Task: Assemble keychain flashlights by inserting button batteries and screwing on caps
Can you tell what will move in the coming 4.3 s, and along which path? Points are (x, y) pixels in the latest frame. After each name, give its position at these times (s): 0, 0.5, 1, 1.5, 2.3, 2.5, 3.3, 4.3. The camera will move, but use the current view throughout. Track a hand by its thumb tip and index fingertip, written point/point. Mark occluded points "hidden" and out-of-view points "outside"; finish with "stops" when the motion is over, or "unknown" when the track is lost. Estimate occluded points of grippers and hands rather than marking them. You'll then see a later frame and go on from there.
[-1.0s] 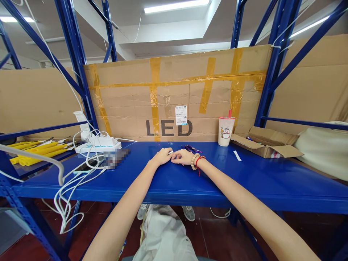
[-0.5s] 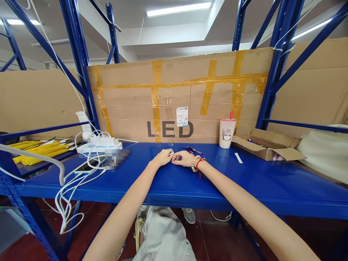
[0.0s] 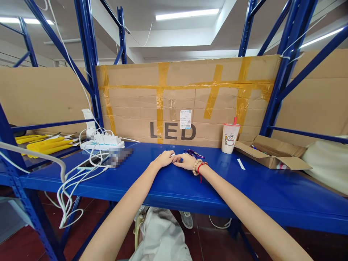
left hand: (175, 155)/(175, 159) (176, 153)/(175, 158) (178, 154)/(176, 157) (178, 154)/(177, 157) (177, 150)/(179, 152) (178, 150)/(179, 152) (175, 151)/(176, 153) unknown
right hand: (175, 163)/(172, 163) (177, 161)/(176, 161) (180, 157)/(182, 158) (179, 148)/(179, 150) (178, 149)/(177, 148) (178, 149)/(177, 149) (178, 152)/(177, 151) (177, 153)/(178, 152)

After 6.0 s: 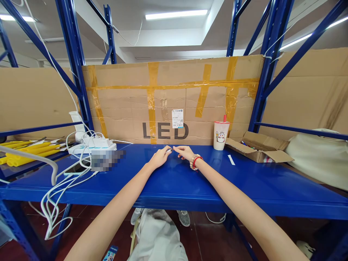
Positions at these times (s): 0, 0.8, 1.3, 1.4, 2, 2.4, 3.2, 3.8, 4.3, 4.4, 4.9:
left hand: (171, 151)/(172, 151) (165, 157)/(163, 155) (167, 157)/(165, 154) (167, 156)/(165, 153) (169, 148)/(164, 150) (169, 148)/(163, 148) (172, 150)/(164, 150) (167, 150)/(164, 151) (168, 151)/(167, 153) stops
right hand: (172, 148)/(172, 151) (173, 156)/(171, 154) (171, 157)/(170, 158) (171, 156)/(171, 157) (171, 150)/(172, 151) (169, 153)/(170, 152) (172, 151)/(172, 150) (169, 154)/(168, 153) (169, 158)/(172, 161) stops

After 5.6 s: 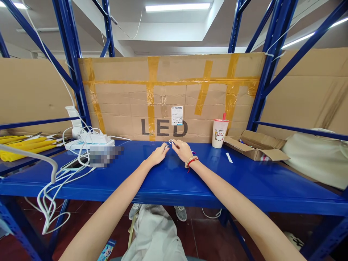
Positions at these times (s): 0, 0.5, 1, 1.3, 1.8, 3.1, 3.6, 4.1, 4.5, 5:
white keychain flashlight: (175, 144) (173, 145) (172, 146) (168, 148) (178, 149) (169, 157) (167, 156) (168, 153) (172, 145) (174, 146)
bunch of purple keychain flashlights: (187, 150) (187, 150) (187, 150) (187, 150) hidden (170, 153) (168, 152) (164, 152) (159, 150) (153, 148)
left hand: (169, 148)/(167, 151) (169, 147)/(169, 149) (168, 146)/(168, 149) (167, 150)/(168, 150) (163, 151)/(163, 148) (166, 149)/(169, 148) (166, 153)/(169, 153) (164, 152)/(163, 151) (159, 151)/(156, 151) (156, 148)/(153, 146)
right hand: (172, 143)/(170, 144) (171, 144)/(169, 146) (170, 144)/(168, 148) (168, 147)/(166, 143) (178, 150)/(178, 149) (170, 157)/(164, 155) (168, 157)/(169, 155) (169, 152)/(169, 154) (175, 144)/(170, 147) (171, 145)/(171, 148)

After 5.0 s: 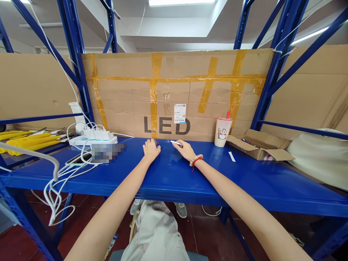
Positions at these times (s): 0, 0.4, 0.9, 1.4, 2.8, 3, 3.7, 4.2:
left hand: (159, 145)/(156, 143) (167, 137)/(172, 145) (162, 136)/(170, 144) stops
right hand: (174, 142)/(174, 145) (169, 149)/(173, 152) (171, 147)/(172, 150) (171, 148)/(172, 151) (169, 148)/(175, 152) (170, 148)/(173, 151) (171, 147)/(173, 151) (168, 149)/(174, 153)

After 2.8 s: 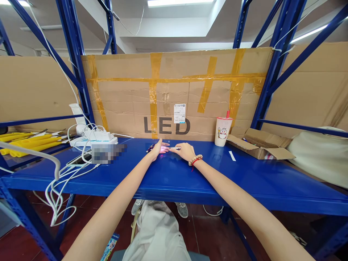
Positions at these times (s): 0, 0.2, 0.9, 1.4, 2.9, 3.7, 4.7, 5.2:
white keychain flashlight: (175, 149) (174, 148) (174, 148) (174, 149) (180, 147) (189, 149) stops
left hand: (162, 138)/(171, 145) (162, 138)/(171, 145) (162, 138)/(171, 145) (162, 138)/(172, 145) (158, 147)/(158, 146) (169, 151)/(169, 149) (166, 149)/(167, 153) (168, 147)/(165, 156)
right hand: (169, 148)/(175, 152) (169, 148)/(173, 151) (171, 147)/(173, 151) (168, 149)/(174, 153) (184, 149)/(181, 148) (169, 153)/(168, 153) (169, 153)/(170, 154) (171, 147)/(174, 153)

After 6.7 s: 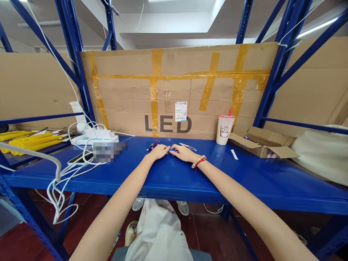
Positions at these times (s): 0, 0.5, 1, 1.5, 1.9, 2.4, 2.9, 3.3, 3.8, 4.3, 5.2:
left hand: (170, 146)/(167, 155) (170, 146)/(168, 155) (171, 146)/(169, 154) (170, 143)/(169, 151) (170, 145)/(170, 149) (171, 143)/(169, 149) (165, 135)/(170, 147) (165, 136)/(171, 148) (169, 138)/(170, 152) stops

